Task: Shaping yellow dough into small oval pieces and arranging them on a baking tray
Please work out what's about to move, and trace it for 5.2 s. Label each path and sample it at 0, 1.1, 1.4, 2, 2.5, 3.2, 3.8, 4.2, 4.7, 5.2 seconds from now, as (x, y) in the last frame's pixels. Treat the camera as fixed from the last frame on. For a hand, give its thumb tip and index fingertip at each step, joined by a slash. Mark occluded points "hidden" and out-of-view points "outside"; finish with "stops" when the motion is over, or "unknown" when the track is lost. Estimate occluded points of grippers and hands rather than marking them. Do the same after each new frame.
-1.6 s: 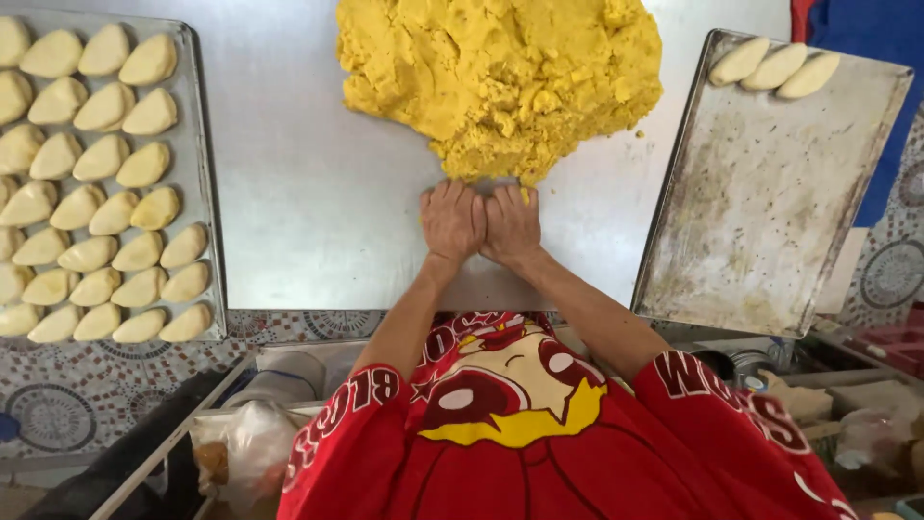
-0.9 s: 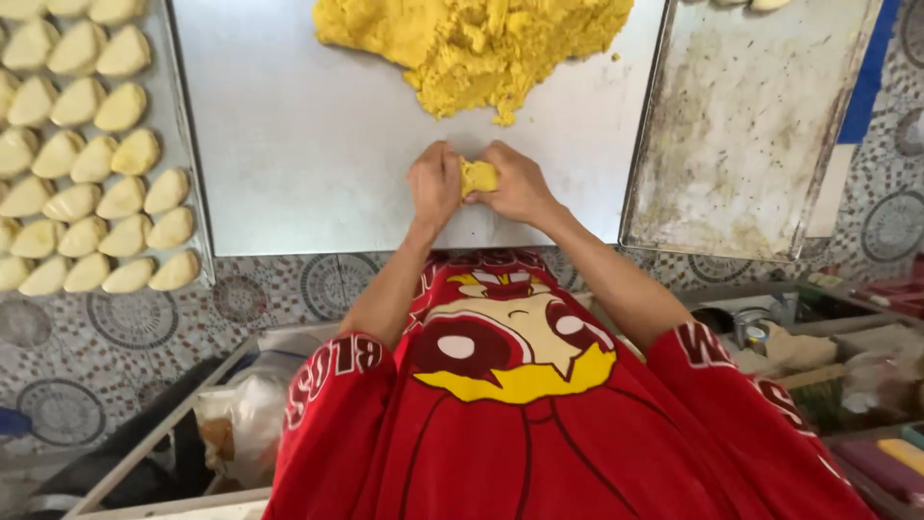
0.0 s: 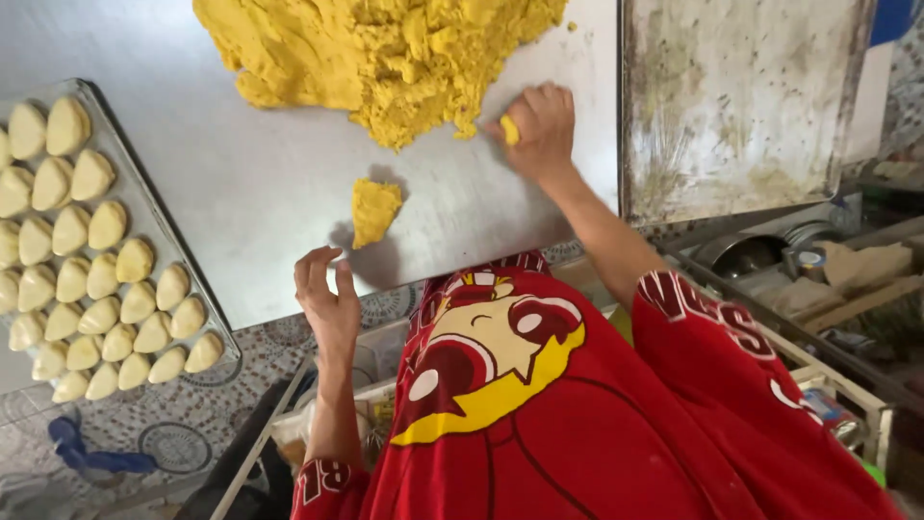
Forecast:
yellow dough log: (510, 130) (559, 155) (547, 133) (473, 123) stops
small yellow dough ball: hidden hidden hidden (704, 41) outside (511, 211) (609, 185) (550, 188) (430, 190) (460, 106)
pale dough wrapper: hidden hidden hidden hidden outside (496, 177) (598, 161) (546, 171) (422, 183) (441, 96)
left hand: (340, 261)/(340, 251) (569, 177)/(564, 143) (565, 143)/(563, 116) outside outside (512, 208)/(500, 183) (597, 183)/(588, 161) (563, 190)/(552, 158) (430, 195)/(430, 177) (466, 111)/(457, 122)
right hand: (484, 127)/(517, 122) (555, 171)/(555, 137) (552, 134)/(549, 111) (677, 41)/(701, 39) outside (502, 243)/(520, 170) (598, 166)/(601, 142) (553, 182)/(550, 155) outside (464, 116)/(448, 105)

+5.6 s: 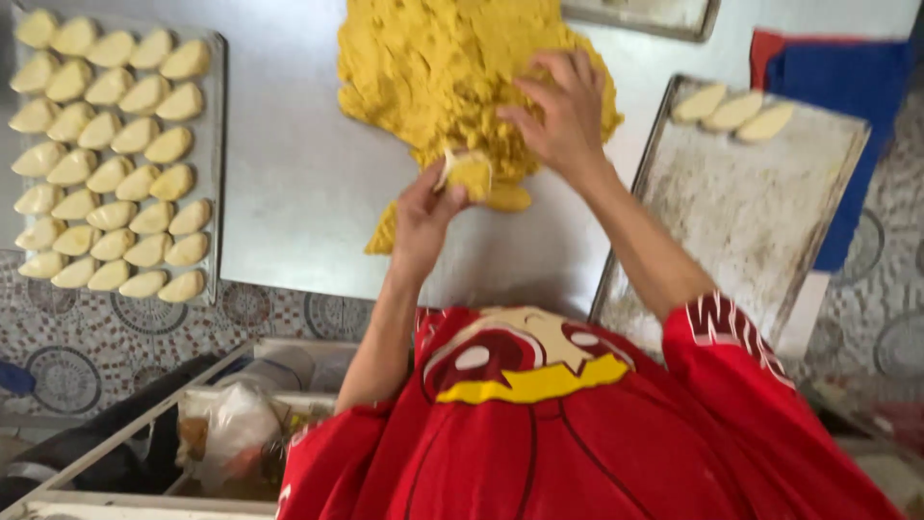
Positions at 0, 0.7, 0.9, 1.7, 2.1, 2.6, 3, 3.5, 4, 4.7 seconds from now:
small yellow dough ball: (469, 178) (514, 262) (534, 271) (558, 253) (576, 254) hidden hidden hidden hidden hidden
pale dough wrapper: (461, 165) (516, 239) (533, 256) (573, 251) (584, 245) (614, 259) (621, 276) hidden hidden (565, 278)
left hand: (462, 186)/(461, 156) (504, 239)/(516, 211) (520, 255)/(526, 222) (563, 258)/(572, 224) (572, 233)/(580, 210) (603, 220)/(635, 227) (645, 265)/(648, 260) (608, 278)/(609, 263) (496, 329)/(444, 246) (560, 372)/(553, 323)
right hand: (493, 111)/(514, 82) (524, 267)/(520, 254) (549, 289)/(543, 265) (558, 265)/(586, 255) (559, 270)/(590, 224) (597, 264)/(613, 238) (623, 281)/(624, 276) (631, 302)/(632, 287) (500, 263)/(521, 218) (576, 291)/(573, 285)

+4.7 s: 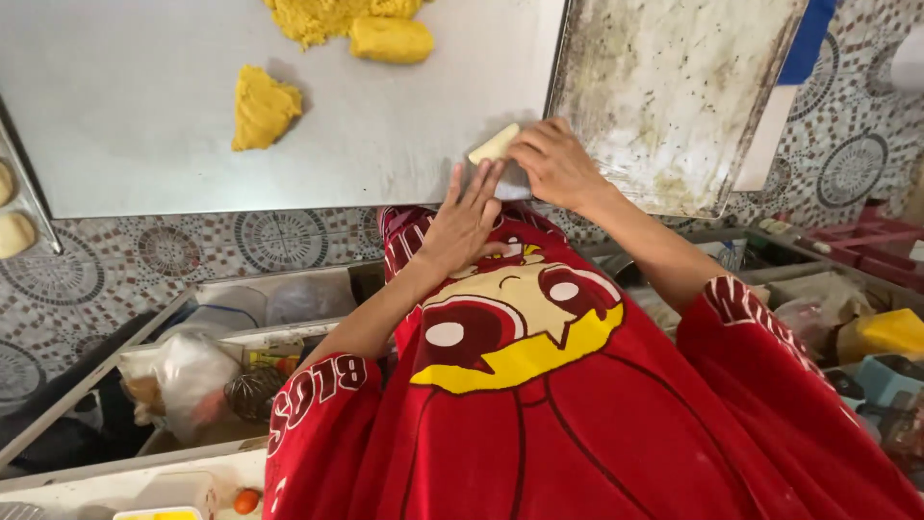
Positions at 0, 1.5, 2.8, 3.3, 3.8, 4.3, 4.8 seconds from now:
yellow dough log: (390, 39) (445, 104) (392, 51) stops
pale dough wrapper: (494, 144) outside stops
small yellow dough ball: hidden hidden (674, 86) outside (445, 79) (494, 104) (578, 84)
pale dough wrapper: hidden hidden hidden outside (408, 56) (498, 73) (585, 58)
left hand: (507, 259)/(491, 205) (449, 123)/(475, 88) outside outside (399, 38)/(419, 62) (489, 91)/(491, 53) (551, 102)/outside
right hand: (511, 160)/(506, 153) outside (675, 74)/(672, 77) outside (431, 101)/(456, 40) (477, 138)/(500, 53) (589, 74)/(608, 25)

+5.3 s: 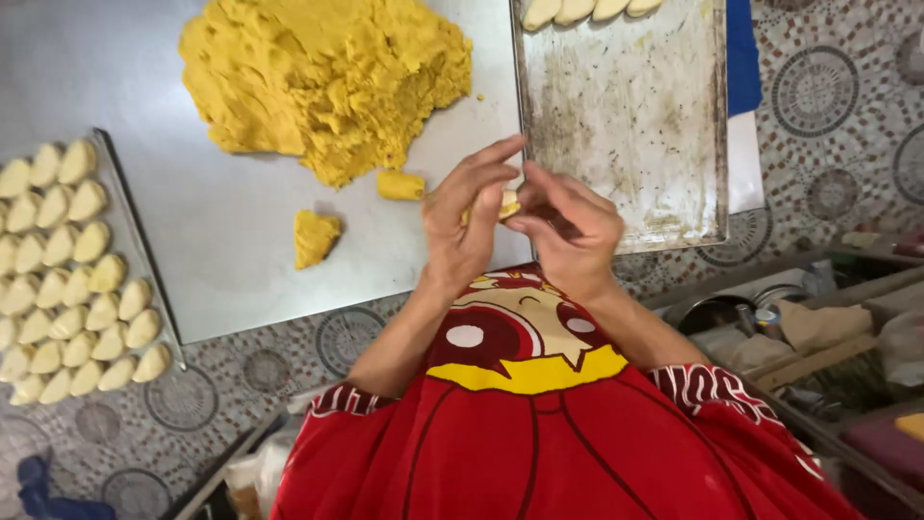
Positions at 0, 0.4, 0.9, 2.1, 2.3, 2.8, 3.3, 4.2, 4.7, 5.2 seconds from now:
yellow dough log: (401, 185) (401, 185) (401, 185) (415, 189) (419, 195) (462, 208) (463, 202) (403, 148) stops
pale dough wrapper: (505, 199) hidden hidden (492, 233) (538, 191) outside outside stops
small yellow dough ball: hidden hidden hidden hidden hidden hidden hidden (599, 127) (616, 115) (453, 37)
left hand: (498, 187)/(523, 175) (536, 197)/(547, 178) (434, 299)/(391, 250) (407, 199)/(413, 170) (421, 206)/(419, 181) (478, 213)/(477, 161) (469, 176)/(450, 143) (425, 10)/outside outside (412, 39)/(414, 33)
right hand: (502, 217)/(519, 174) (528, 231)/(532, 222) (420, 230)/(432, 182) (498, 237)/(502, 221) (533, 209)/(541, 178) outside (547, 149)/(553, 124) (603, 111)/(606, 112) (599, 112)/(605, 104) (405, 47)/(426, 15)

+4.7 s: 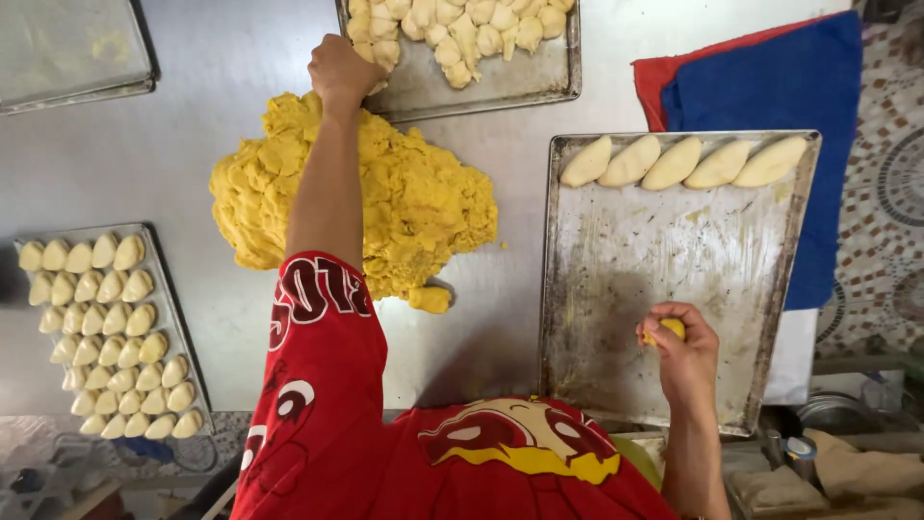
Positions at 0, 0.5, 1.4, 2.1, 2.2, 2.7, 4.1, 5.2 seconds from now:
yellow dough log: (429, 299) (429, 299) (429, 299) (429, 299) (429, 299) (429, 299) (429, 299) (456, 340)
small yellow dough ball: (664, 331) (474, 347) (437, 442) (443, 514) outside hidden hidden hidden
pale dough wrapper: hidden (430, 321) (433, 438) (446, 516) outside (489, 497) hidden (580, 215)
left hand: (382, 71)/(355, 70) (435, 317)/(438, 304) (427, 427)/(428, 410) (419, 471)/(464, 458) outside (534, 471)/(540, 453) (466, 455)/(463, 432) (470, 363)/(451, 324)
right hand: (645, 322)/(655, 311) (423, 341)/(448, 322) (423, 464)/(434, 428) outside outside outside (438, 385)/(450, 344) (580, 214)/(602, 200)

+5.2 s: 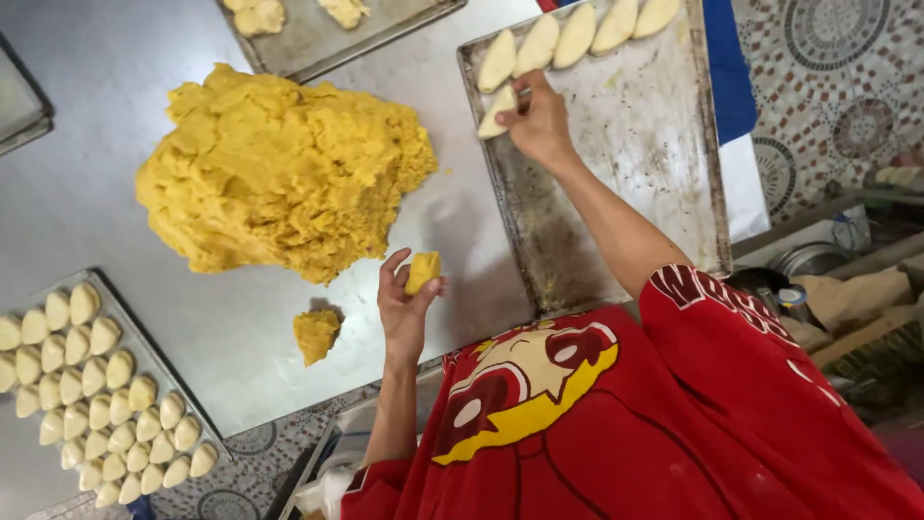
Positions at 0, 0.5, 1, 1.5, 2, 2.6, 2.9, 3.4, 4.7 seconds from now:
yellow dough log: (423, 272) (422, 278) (408, 236) stops
small yellow dough ball: hidden hidden (575, 199) (606, 171) (392, 322) (403, 388) (434, 364) (421, 398) hidden
pale dough wrapper: hidden hidden hidden hidden (366, 317) (388, 368) (433, 350) (427, 380) hidden
left hand: (437, 279)/(409, 252) (414, 308)/(397, 293) (355, 125)/(358, 120) (258, 21)/(278, 10) (384, 317)/(371, 299) (391, 379)/(389, 365) (402, 367)/(420, 341) (460, 434)/(431, 368) (421, 385)/(344, 345)
right hand: (498, 114)/(514, 92) (396, 310)/(389, 277) (576, 182)/(574, 177) (589, 162)/(593, 166) (358, 329)/(351, 313) (392, 381)/(390, 359) (432, 364)/(430, 333) (430, 370)/(430, 348) (408, 316)/(425, 264)

